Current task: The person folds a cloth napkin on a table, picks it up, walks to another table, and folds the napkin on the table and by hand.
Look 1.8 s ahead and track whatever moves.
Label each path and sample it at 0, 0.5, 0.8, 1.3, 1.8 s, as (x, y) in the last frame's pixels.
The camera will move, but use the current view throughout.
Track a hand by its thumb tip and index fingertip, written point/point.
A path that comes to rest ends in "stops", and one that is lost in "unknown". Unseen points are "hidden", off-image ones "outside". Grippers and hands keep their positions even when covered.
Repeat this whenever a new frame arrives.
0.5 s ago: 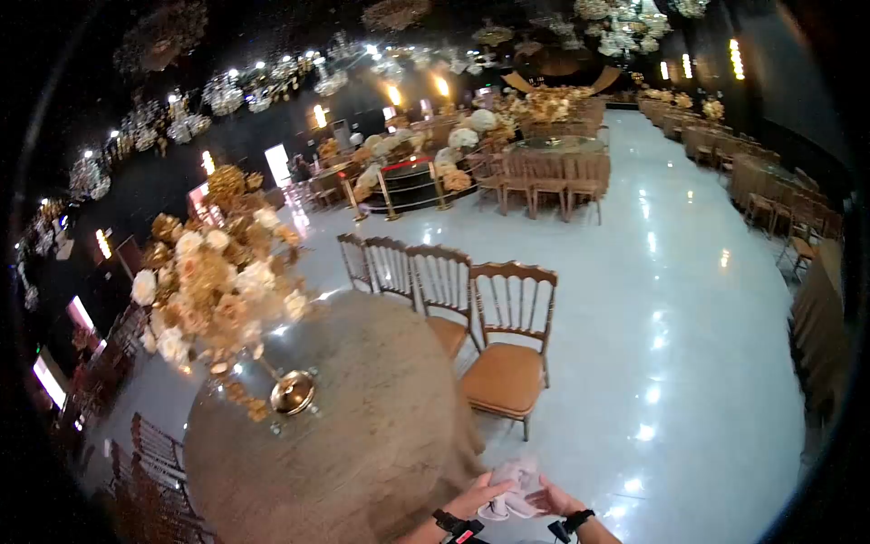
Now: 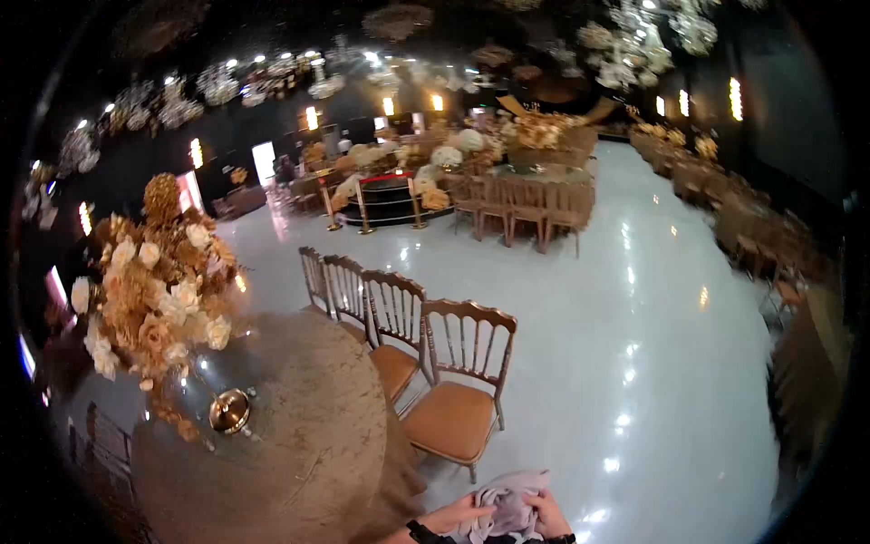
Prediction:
pale mauve cloth napkin: (508, 506) (584, 438) (574, 403) (599, 349) (646, 304)
left hand: (498, 517)/(508, 505) (574, 428)/(570, 435) (555, 393)/(552, 401) (567, 366)/(570, 368) (621, 298)/(623, 303)
right hand: (525, 510)/(523, 498) (598, 426)/(604, 411) (594, 380)/(592, 367) (621, 315)/(613, 311) (675, 291)/(675, 286)

